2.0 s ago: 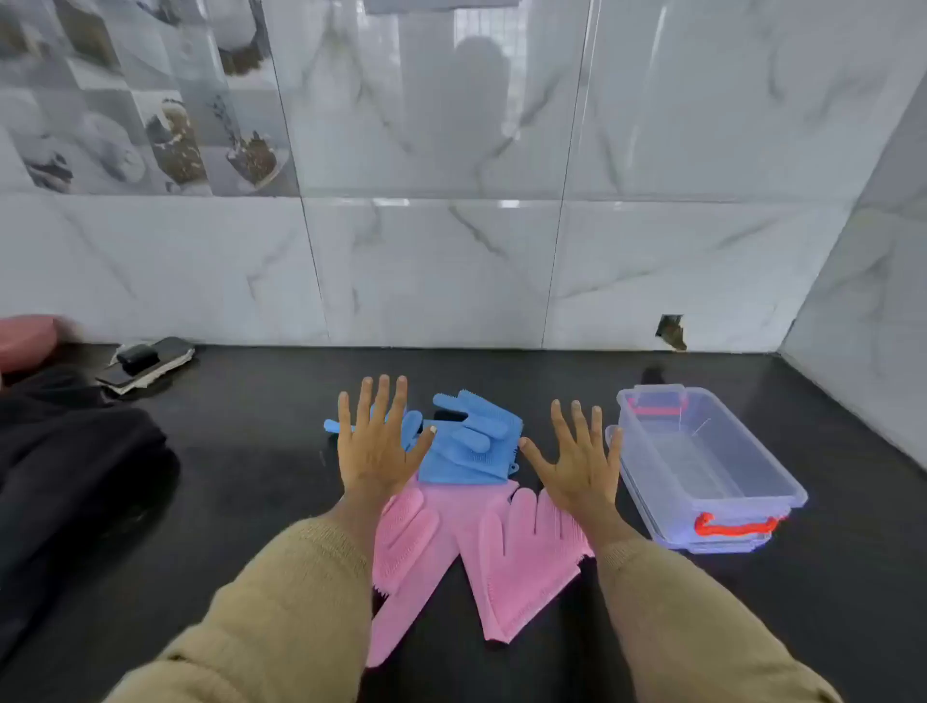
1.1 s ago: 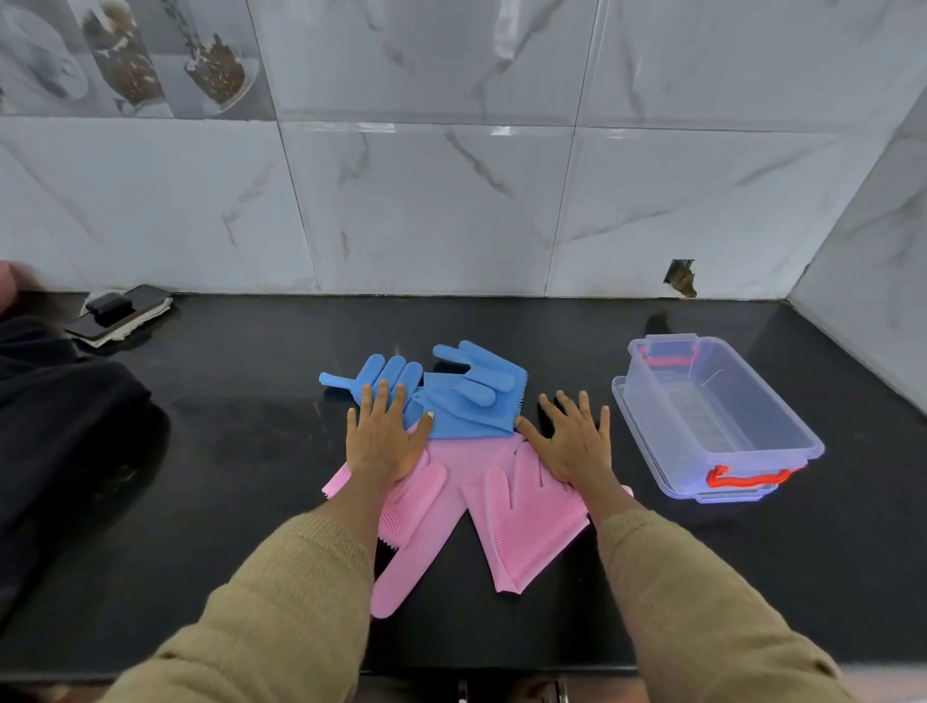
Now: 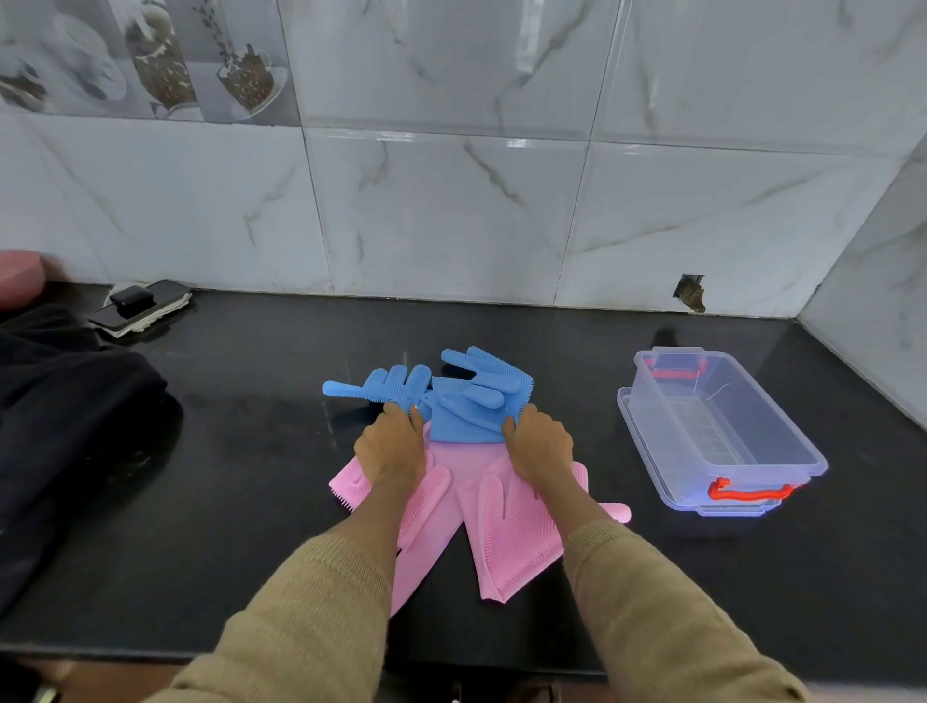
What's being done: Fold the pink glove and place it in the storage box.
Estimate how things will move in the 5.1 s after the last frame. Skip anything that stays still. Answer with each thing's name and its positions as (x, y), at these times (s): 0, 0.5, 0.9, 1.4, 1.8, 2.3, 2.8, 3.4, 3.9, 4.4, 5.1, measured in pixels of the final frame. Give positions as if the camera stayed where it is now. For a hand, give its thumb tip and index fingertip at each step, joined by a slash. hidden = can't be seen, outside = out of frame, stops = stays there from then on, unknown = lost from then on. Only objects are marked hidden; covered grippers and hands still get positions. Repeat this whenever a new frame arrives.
pink silicone glove: (513, 525) (513, 525) (513, 525) (513, 525) (513, 525) (365, 486) (468, 485) (509, 396) (537, 388) (518, 445) (520, 445)
pink silicone glove: (430, 500) (417, 503) (299, 517) (182, 534) stops
blue silicone glove: (485, 391) (469, 388) (343, 392) (210, 401) (233, 398) stops
blue silicone glove: (408, 397) (392, 400) (265, 421) (141, 446) (167, 431) (149, 449) stops
left hand: (412, 406)/(399, 431) (391, 410)/(375, 425) (260, 431)/(243, 449) (138, 460)/(103, 479) (166, 429)/(140, 439) (396, 419)/(354, 422) (495, 432)/(443, 405) (484, 328)/(470, 347) (482, 195)/(455, 238) (498, 351)/(488, 365) (493, 345)/(473, 338)
right hand: (512, 413)/(522, 429) (492, 410)/(503, 420) (368, 410)/(383, 414) (251, 411)/(268, 415) (284, 387)/(309, 403) (399, 423)/(406, 436) (526, 402)/(529, 417) (541, 313)/(558, 334) (568, 185)/(582, 216) (529, 358)/(528, 379) (541, 361)/(551, 351)

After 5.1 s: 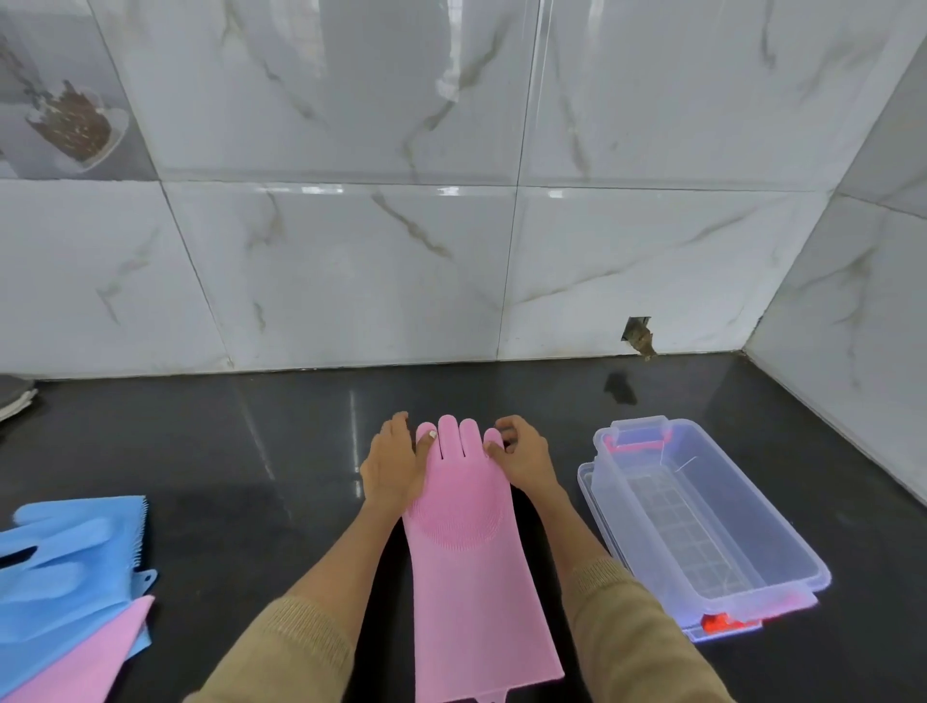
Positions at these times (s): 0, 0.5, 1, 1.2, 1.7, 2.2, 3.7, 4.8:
pink silicone glove: (94, 664) (94, 664) (94, 664) (94, 664) outside (254, 590) (300, 587) (326, 554)
left hand: (429, 428)/(406, 418) (410, 502)/(405, 516) (256, 560)/(248, 569) (117, 661)/(70, 661) (85, 699)/(77, 702) (274, 572)/(276, 593) (239, 540)/(248, 549) (285, 515)/(288, 511)
right hand: (488, 440)/(498, 424) (502, 491)/(514, 489) (326, 550)/(326, 545) (178, 634)/(189, 634) (112, 680)/(159, 635) (297, 553)/(307, 553) (339, 548)/(332, 549) (400, 489)/(395, 487)

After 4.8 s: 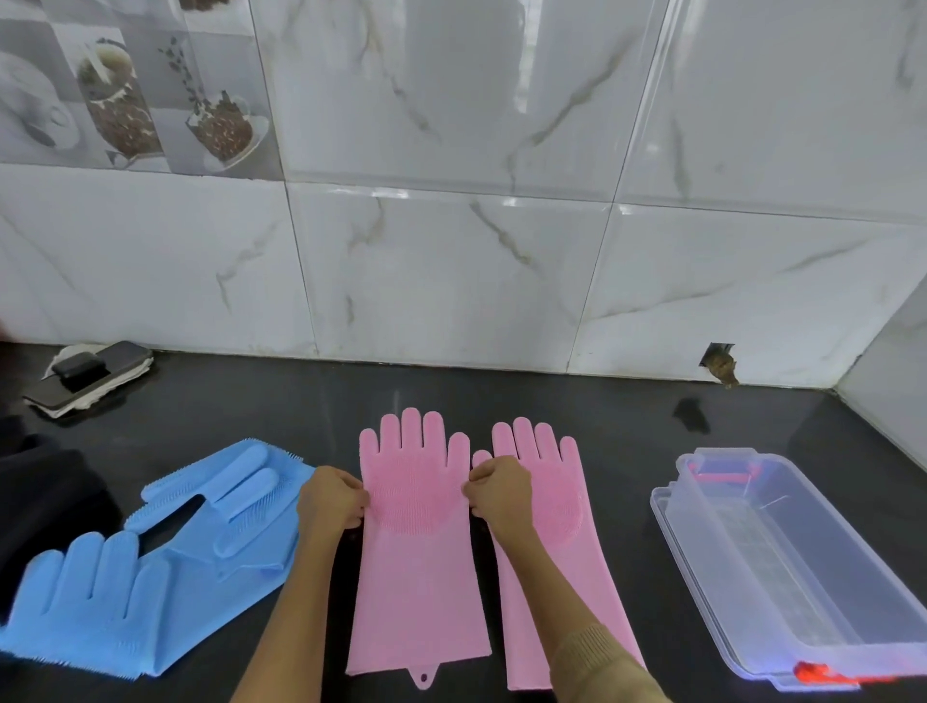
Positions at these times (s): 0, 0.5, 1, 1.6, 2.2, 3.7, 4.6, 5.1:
pink silicone glove: (562, 539) (562, 539) (550, 553) (548, 545) (454, 493) (433, 541) (444, 546) (489, 630)
pink silicone glove: (417, 539) (415, 593) outside outside outside outside outside outside
left hand: (363, 499)/(364, 495) (359, 492)/(363, 493) (504, 535)/(493, 535) (523, 519)/(530, 490) (426, 439)/(437, 418) (376, 536)/(375, 552) (396, 545)/(396, 565) (432, 591)/(425, 605)
right hand: (472, 488)/(467, 486) (502, 488)/(504, 487) (598, 534)/(600, 527) (563, 529)/(563, 507) (477, 460)/(476, 411) (475, 529)/(486, 541) (492, 546)/(504, 568) (542, 576)/(552, 593)

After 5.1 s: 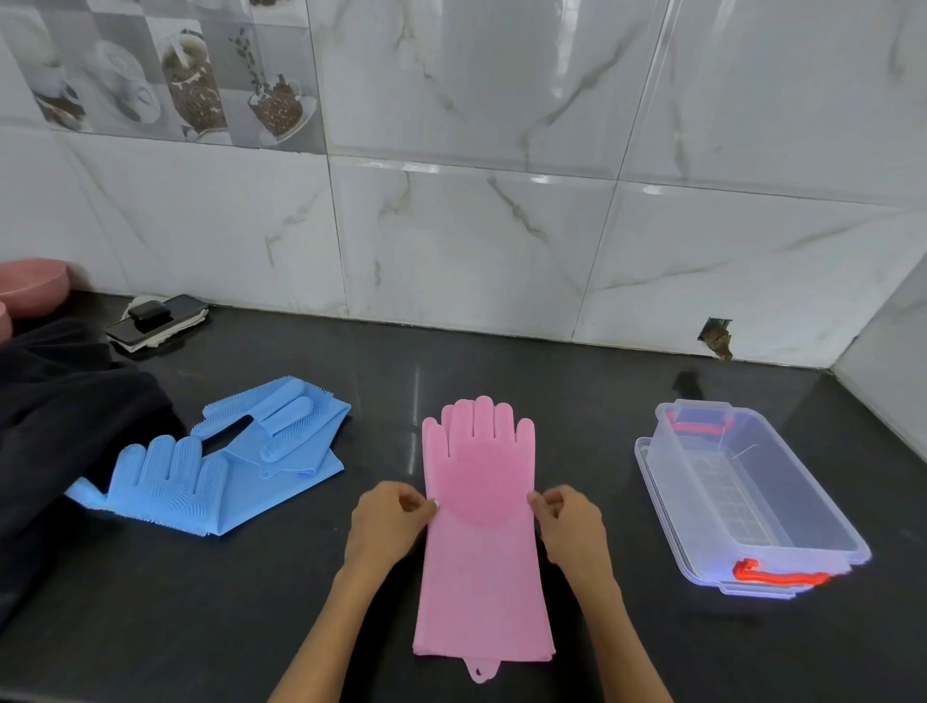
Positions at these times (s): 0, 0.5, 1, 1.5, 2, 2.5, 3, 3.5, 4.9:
pink silicone glove: (481, 529) (481, 522) (482, 518) (486, 532) (486, 534) (479, 465) (476, 424) (474, 431) (477, 489)
pink silicone glove: (481, 536) (484, 527) (488, 522) (495, 556) (492, 562) (478, 501) (475, 400) (473, 413) (479, 503)
left hand: (436, 498)/(430, 509) (425, 447)/(422, 458) (443, 568)/(436, 569) (438, 620)/(424, 637) (441, 614)/(433, 630) (442, 462)/(448, 458) (439, 384)/(442, 387) (437, 398)/(433, 406) (434, 456)/(432, 457)
right hand: (529, 493)/(537, 509) (522, 444)/(529, 449) (522, 565)/(540, 579) (548, 617)/(560, 629) (546, 612)/(552, 608) (535, 470)/(518, 477) (520, 399)/(513, 406) (501, 411)/(531, 419) (530, 472)/(520, 482)

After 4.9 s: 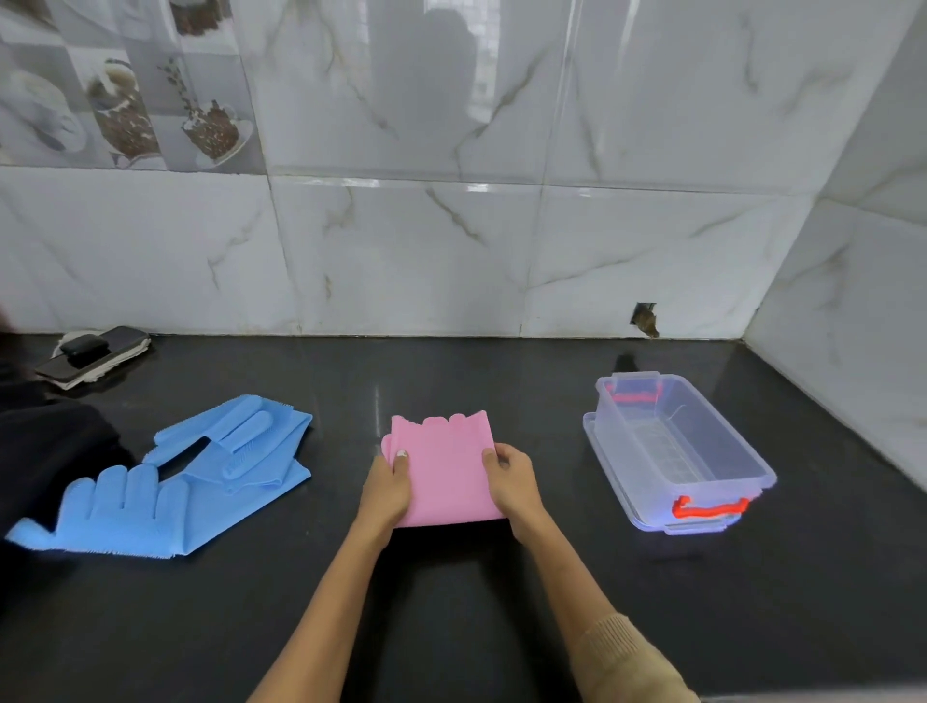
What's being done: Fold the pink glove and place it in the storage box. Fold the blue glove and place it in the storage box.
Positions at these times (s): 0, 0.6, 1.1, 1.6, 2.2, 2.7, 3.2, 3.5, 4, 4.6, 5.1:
pink silicone glove: (442, 468) (713, 398) (694, 412) (701, 471) (664, 444) stops
pink silicone glove: (443, 474) (718, 403) (699, 416) (704, 474) (668, 445) stops
blue silicone glove: (243, 438) (243, 438) (243, 438) (243, 438) (243, 438) (243, 438) (243, 438) (243, 438) (274, 427) (444, 461) (435, 461)
left hand: (399, 449)/(398, 453) (640, 392)/(633, 399) (644, 411)/(622, 423) (662, 434)/(659, 413) (643, 420)/(646, 400) (430, 393)/(421, 361) (263, 501)/(269, 479) (253, 503)/(281, 485) (279, 479)/(306, 468) (429, 436)/(412, 468) (414, 474)/(405, 488)
right hand: (490, 453)/(483, 465) (743, 383)/(733, 377) (720, 393)/(714, 384) (645, 441)/(648, 398) (635, 436)/(641, 396) (452, 390)/(460, 353) (302, 490)/(295, 459) (280, 476)/(280, 462) (330, 443)/(336, 450) (482, 496)/(487, 497) (460, 476)/(476, 429)

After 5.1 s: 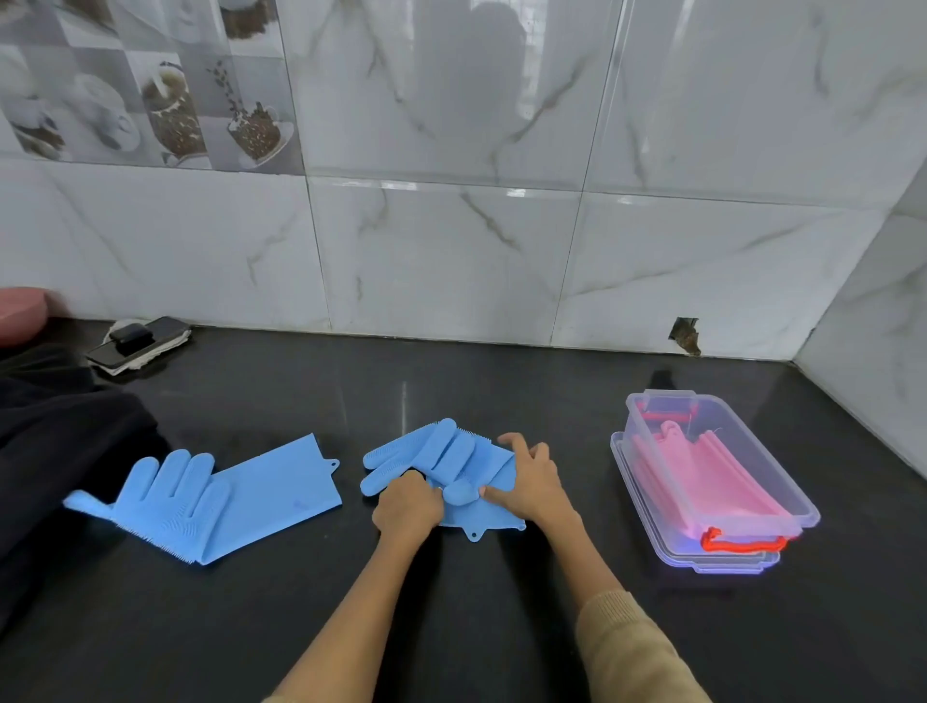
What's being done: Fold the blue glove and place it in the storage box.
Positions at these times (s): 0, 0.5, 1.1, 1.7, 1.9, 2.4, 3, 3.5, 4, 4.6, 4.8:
blue silicone glove: (456, 471) (452, 487) (465, 478) (433, 523) (426, 542) (450, 529) (528, 523) (556, 522) stops
blue silicone glove: (220, 503) (220, 503) (220, 503) (220, 503) (220, 503) (220, 503) (220, 503) (220, 503) (220, 503) (235, 500) (274, 500)
left hand: (434, 484)/(424, 498) (437, 518)/(422, 504) (507, 500)/(486, 427) (403, 500)/(431, 491) (414, 493)/(417, 508) (402, 498)/(397, 497) (475, 488)/(473, 488) (500, 485)/(497, 486) (355, 459)/(357, 460) (216, 517)/(129, 547) (211, 493)/(216, 508)
right hand: (480, 490)/(499, 443) (462, 452)/(465, 447) (448, 400)/(443, 413) (464, 498)/(485, 474) (464, 493)/(471, 480) (497, 478)/(504, 465) (570, 477)/(564, 463) (594, 471)/(596, 461) (446, 455)/(432, 454) (306, 509)/(308, 513) (334, 528)/(348, 540)

